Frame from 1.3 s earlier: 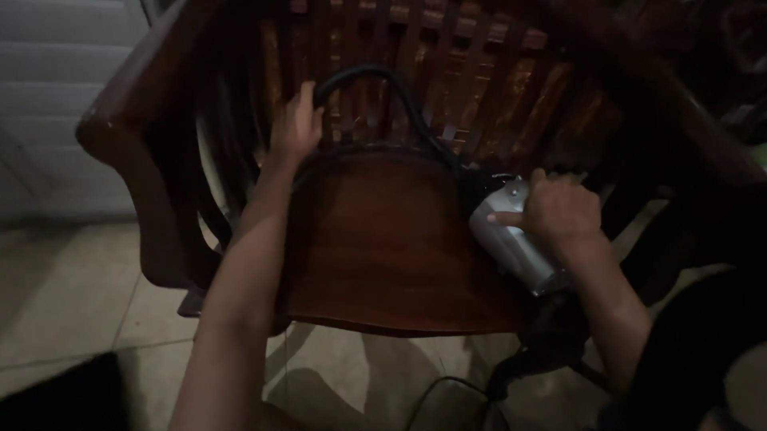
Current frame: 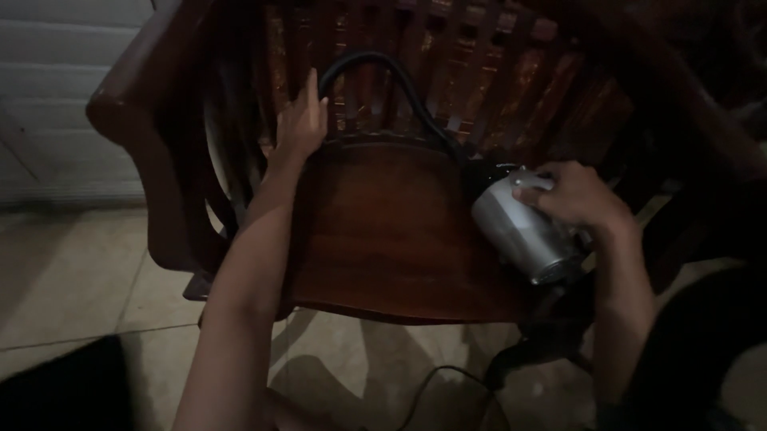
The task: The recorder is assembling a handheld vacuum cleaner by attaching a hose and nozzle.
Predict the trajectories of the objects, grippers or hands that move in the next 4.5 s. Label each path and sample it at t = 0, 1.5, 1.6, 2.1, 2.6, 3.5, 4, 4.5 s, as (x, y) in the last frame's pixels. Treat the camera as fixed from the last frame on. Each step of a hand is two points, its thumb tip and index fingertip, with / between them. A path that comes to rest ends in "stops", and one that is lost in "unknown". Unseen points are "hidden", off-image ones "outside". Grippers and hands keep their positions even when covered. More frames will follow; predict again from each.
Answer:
silver and black handheld vacuum cleaner: (511, 215) (512, 233) (512, 234) stops
black flexible vacuum hose with nozzle: (381, 59) (412, 71) (411, 67) (403, 57) (410, 53) (408, 59) (415, 64) (419, 59)
left hand: (323, 98)/(312, 67) (348, 108)/(344, 85) (345, 106)/(338, 81) (339, 109)/(334, 86) (354, 111)/(339, 85) (355, 95)/(343, 70) (359, 108)/(353, 87) (364, 109)/(352, 95)
right hand: (515, 193)/(538, 178) (514, 210)/(545, 211) (516, 212)/(545, 215) (519, 207)/(555, 197) (526, 209)/(549, 192) stops

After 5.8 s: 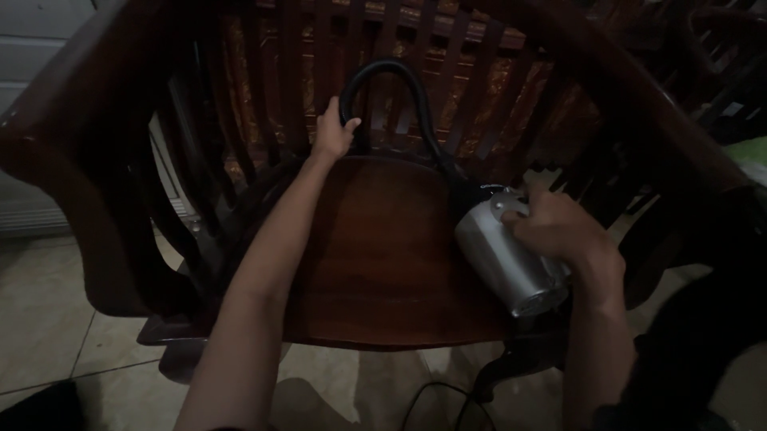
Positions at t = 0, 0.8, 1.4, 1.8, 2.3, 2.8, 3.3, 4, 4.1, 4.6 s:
silver and black handheld vacuum cleaner: (496, 242) (466, 227) (396, 231) (405, 228) (423, 236) (412, 237) (395, 245) (407, 227) (403, 226) (390, 222)
black flexible vacuum hose with nozzle: (397, 66) (363, 71) (324, 34) (357, 57) (420, 32) (475, 55) (448, 63) (398, 94) (406, 106) (480, 44)
left hand: (357, 118)/(349, 107) (329, 116)/(306, 97) (302, 106)/(276, 89) (304, 103)/(294, 90) (337, 38)/outside (425, 68)/(431, 34) (438, 105)/(418, 113) (443, 294)/(437, 218) (433, 294)/(438, 224) (407, 276)/(415, 222)
right hand: (506, 216)/(529, 201) (471, 197)/(495, 186) (394, 186)/(419, 214) (414, 160)/(423, 152) (429, 154)/(421, 151) (437, 148)/(454, 141) (415, 154)/(425, 131) (442, 150)/(453, 146) (441, 151)/(457, 153) (483, 116)/(479, 113)

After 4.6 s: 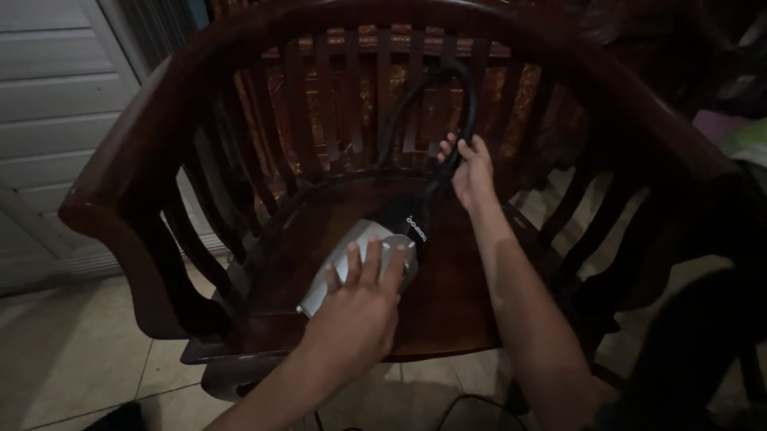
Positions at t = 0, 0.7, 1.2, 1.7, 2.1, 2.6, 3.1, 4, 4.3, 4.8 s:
silver and black handheld vacuum cleaner: (369, 253) (342, 264) (343, 269) (333, 261) (320, 240) stops
black flexible vacuum hose with nozzle: (451, 69) (453, 66) (460, 76) (465, 69) (453, 62) (465, 67) (482, 70) (456, 70) (463, 77) (467, 76)
left hand: (390, 303)/(393, 250) (320, 267)/(327, 230) (314, 257)/(333, 225) (326, 252)/(330, 222) (303, 232)/(308, 204) (296, 209)/(286, 204) (297, 194)/(287, 195) (292, 192)/(280, 204) stops
right hand: (464, 135)/(460, 132) (459, 140)/(456, 122) (396, 156)/(415, 138) (400, 150)/(413, 134) (390, 145)/(408, 125) (393, 142)/(410, 113) (399, 130)/(419, 115) (376, 134)/(388, 115) (376, 132)/(389, 111) (380, 131)/(398, 110)

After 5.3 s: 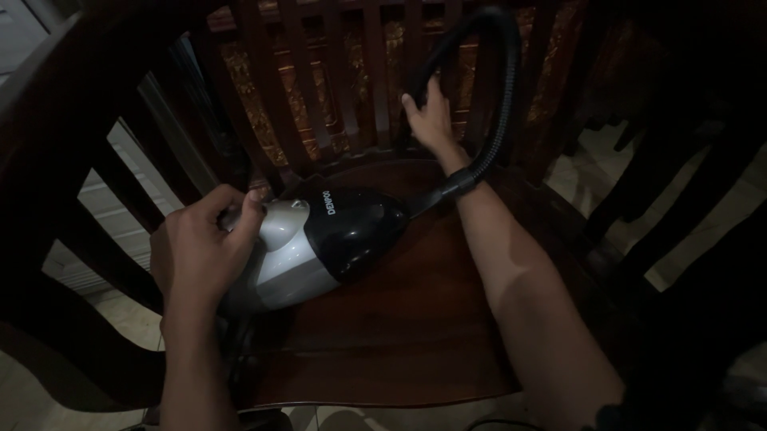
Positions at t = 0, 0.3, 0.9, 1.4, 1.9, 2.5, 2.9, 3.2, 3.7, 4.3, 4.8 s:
black flexible vacuum hose with nozzle: (500, 19) (476, 23) (450, 26) (445, 27) (461, 25) (494, 15) (503, 18) (506, 17) (506, 17) (503, 12) (567, 15)
right hand: (403, 93)/(427, 67) (390, 103)/(414, 73) (378, 111)/(396, 83) (377, 113)/(392, 84) (386, 109)/(405, 82) (410, 98)/(433, 76) (412, 93)/(433, 78) (413, 92)/(428, 84) (411, 99)/(430, 86) (411, 97)/(433, 74) (444, 94)/(477, 80)

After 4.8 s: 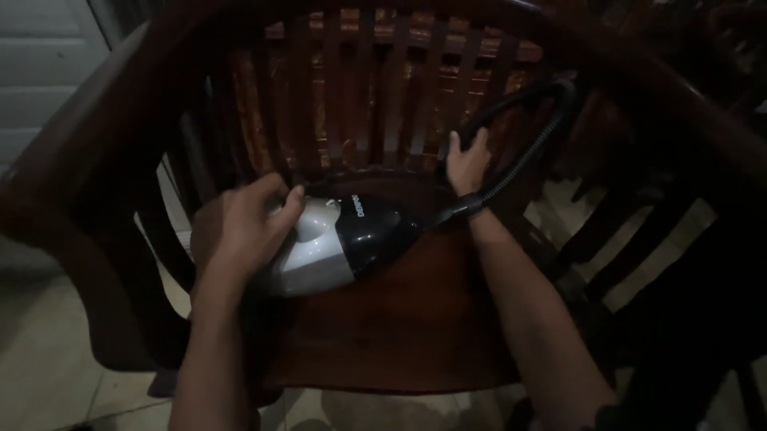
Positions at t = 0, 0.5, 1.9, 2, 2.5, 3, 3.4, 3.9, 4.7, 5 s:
black flexible vacuum hose with nozzle: (564, 83) (548, 75) (555, 79) (557, 79) (590, 89) (589, 84) (576, 82) (587, 91) (590, 80) (580, 84)
right hand: (455, 129)/(484, 122) (448, 140)/(471, 124) (452, 142)/(477, 124) (453, 142)/(477, 124) (474, 135)/(502, 128) (482, 142)/(515, 128) (476, 143)/(507, 125) (476, 148)/(511, 130) (501, 161)/(531, 145) (494, 163)/(522, 145)

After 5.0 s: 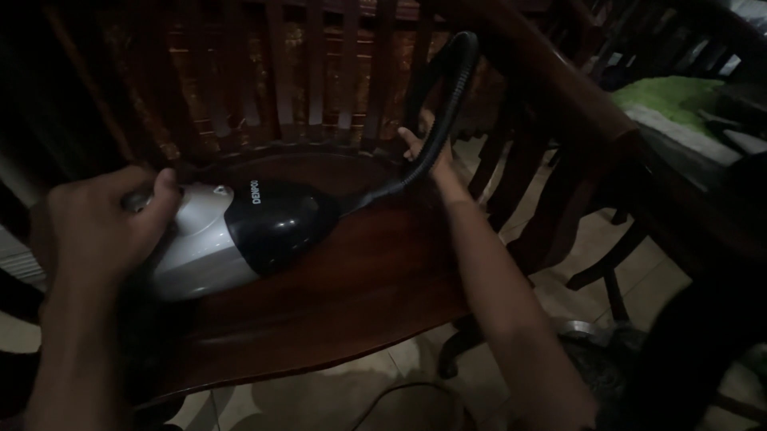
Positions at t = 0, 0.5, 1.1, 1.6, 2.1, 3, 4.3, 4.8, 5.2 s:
silver and black handheld vacuum cleaner: (217, 238) (214, 239) (202, 232) (202, 240) (188, 237) (183, 256) (176, 288) stops
black flexible vacuum hose with nozzle: (465, 42) (469, 51) (461, 37) (460, 46) (454, 34) (482, 71) (489, 114) (485, 114) (522, 141)
left hand: (172, 178)/(159, 190) (168, 180)/(151, 188) (159, 172)/(143, 185) (112, 182)/(126, 195) (101, 166)/(108, 181) (175, 167)/(164, 181) (409, 180)/(412, 164) (448, 190)/(442, 167) (476, 195)/(464, 171)
right hand: (400, 128)/(424, 107) (401, 130)/(427, 106) (405, 135)/(404, 144) (411, 135)/(411, 147) (406, 139)/(423, 112) (425, 160)/(433, 164) (442, 190)/(466, 157) (442, 201)/(441, 192) (453, 246)/(458, 229)

